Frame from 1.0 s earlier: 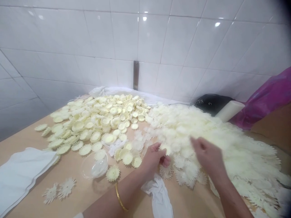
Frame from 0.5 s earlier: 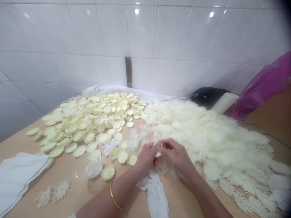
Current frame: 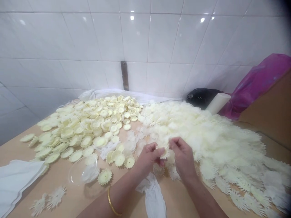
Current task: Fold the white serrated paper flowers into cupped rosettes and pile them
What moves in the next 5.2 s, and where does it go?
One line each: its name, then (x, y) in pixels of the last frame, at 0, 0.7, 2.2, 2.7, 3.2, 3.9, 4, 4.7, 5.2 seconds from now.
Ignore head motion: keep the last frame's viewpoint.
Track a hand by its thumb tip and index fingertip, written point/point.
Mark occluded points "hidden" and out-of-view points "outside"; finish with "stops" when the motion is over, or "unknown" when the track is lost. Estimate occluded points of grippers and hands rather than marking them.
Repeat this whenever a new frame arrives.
stack of cream serrated paper flowers: (162, 153) (152, 169) hidden (149, 166) (152, 153) (158, 153) (159, 153) (153, 156) (158, 153)
left hand: (165, 150)/(158, 153) (159, 158)/(150, 166) unknown
right hand: (171, 140)/(171, 147) (206, 131)/(208, 140) unknown

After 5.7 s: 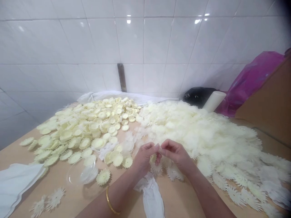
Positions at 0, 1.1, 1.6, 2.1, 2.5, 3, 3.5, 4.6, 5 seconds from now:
stack of cream serrated paper flowers: (154, 156) (157, 150) (163, 153) (153, 152) (161, 146) (161, 147) (155, 149) (154, 147) (156, 149)
left hand: (159, 145)/(157, 154) (162, 149)/(161, 150) (166, 152)/(164, 160) (145, 135)/(157, 140) (163, 145)/(168, 145) (165, 148)/(169, 155) (160, 148)/(160, 155) (159, 145)/(156, 156) (161, 148)/(161, 157)
right hand: (160, 150)/(163, 153) (172, 150)/(169, 149) (168, 147)/(168, 150) (157, 152)/(155, 145) (164, 146)/(163, 152) (169, 142)/(169, 150) (175, 139)/(172, 137) (181, 135)/(181, 144) (174, 138)/(179, 148)

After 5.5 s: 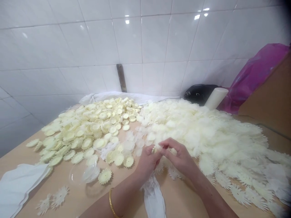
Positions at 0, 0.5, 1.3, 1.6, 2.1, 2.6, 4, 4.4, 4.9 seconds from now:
stack of cream serrated paper flowers: (156, 148) (163, 150) (151, 146) (153, 146) (157, 150) (162, 150) (160, 152) (160, 148) (156, 148)
left hand: (164, 149)/(161, 156) (162, 145)/(164, 153) (156, 142)/(153, 146) (160, 146)/(155, 148) (166, 150)/(162, 152) (161, 144)/(159, 149) (169, 155)/(165, 156) (159, 144)/(159, 150) (157, 143)/(155, 149)
right hand: (162, 149)/(160, 147) (169, 141)/(169, 148) (165, 143)/(170, 150) (165, 143)/(165, 147) (174, 137)/(173, 144) (169, 146)/(169, 154) (165, 143)/(170, 153) (168, 141)/(166, 144) (164, 152)/(162, 159)

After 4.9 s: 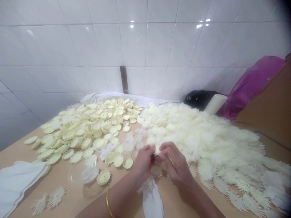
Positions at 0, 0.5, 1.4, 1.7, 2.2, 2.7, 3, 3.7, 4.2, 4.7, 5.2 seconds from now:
stack of cream serrated paper flowers: (157, 150) (160, 155) (160, 151) (157, 150) (158, 150) (161, 153) (163, 163) (150, 150) (155, 155) stops
left hand: (158, 145)/(155, 151) (164, 155)/(160, 159) (164, 152)/(160, 158) (163, 150)/(160, 158) (161, 148)/(160, 157) (168, 152)/(166, 161) (172, 162)/(165, 172) (158, 149)/(157, 153) (157, 152)/(156, 145) (159, 149)/(158, 150) (160, 149)/(159, 155)
right hand: (165, 155)/(162, 162) (163, 154)/(165, 165) (170, 144)/(171, 153) (164, 148)/(163, 151) (170, 143)/(171, 151) (178, 140)/(176, 147) (203, 132)/(199, 140) (162, 144)/(166, 154) (170, 143)/(171, 143) (167, 148)/(166, 150) (167, 148)/(166, 152)

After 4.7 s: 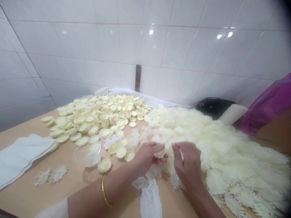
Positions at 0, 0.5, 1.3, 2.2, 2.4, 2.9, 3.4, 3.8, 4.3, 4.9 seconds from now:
stack of cream serrated paper flowers: (159, 153) (161, 153) (161, 154) (152, 145) (159, 144) (174, 154) (165, 146) (163, 150) stops
left hand: (166, 146)/(164, 149) (167, 147)/(164, 153) (163, 141)/(161, 153) (156, 138)/(152, 144) (161, 139)/(156, 138) (179, 149)/(174, 151) (172, 139)/(169, 140) (175, 145)/(169, 144) (172, 144)/(167, 143) (171, 137)/(168, 142)
right hand: (175, 147)/(173, 149) (175, 147)/(172, 151) (167, 150)/(169, 153) (155, 180)/(150, 192) (177, 149)/(176, 153) (184, 139)/(186, 153) (179, 141)/(182, 150) (180, 140)/(180, 150) (178, 141)/(176, 147) (180, 143)/(181, 150)

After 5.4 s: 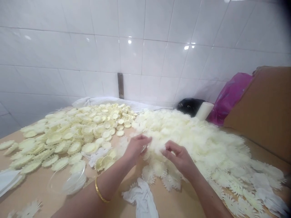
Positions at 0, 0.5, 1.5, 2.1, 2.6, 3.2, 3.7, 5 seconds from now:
stack of cream serrated paper flowers: (145, 147) (157, 147) (156, 149) (159, 150) (160, 147) (152, 144) (157, 153) (154, 146)
left hand: (152, 136)/(145, 141) (158, 153)/(157, 141) (161, 145)/(154, 153) (163, 149)/(159, 148) (160, 146)/(156, 149) (152, 137)/(148, 141) (161, 143)/(163, 150) (160, 146)/(156, 154)
right hand: (163, 150)/(166, 156) (171, 140)/(168, 147) (162, 147)/(161, 146) (169, 143)/(170, 148) (163, 145)/(165, 148) (167, 148)/(175, 160) (168, 149)/(163, 149) (161, 142)/(158, 143)

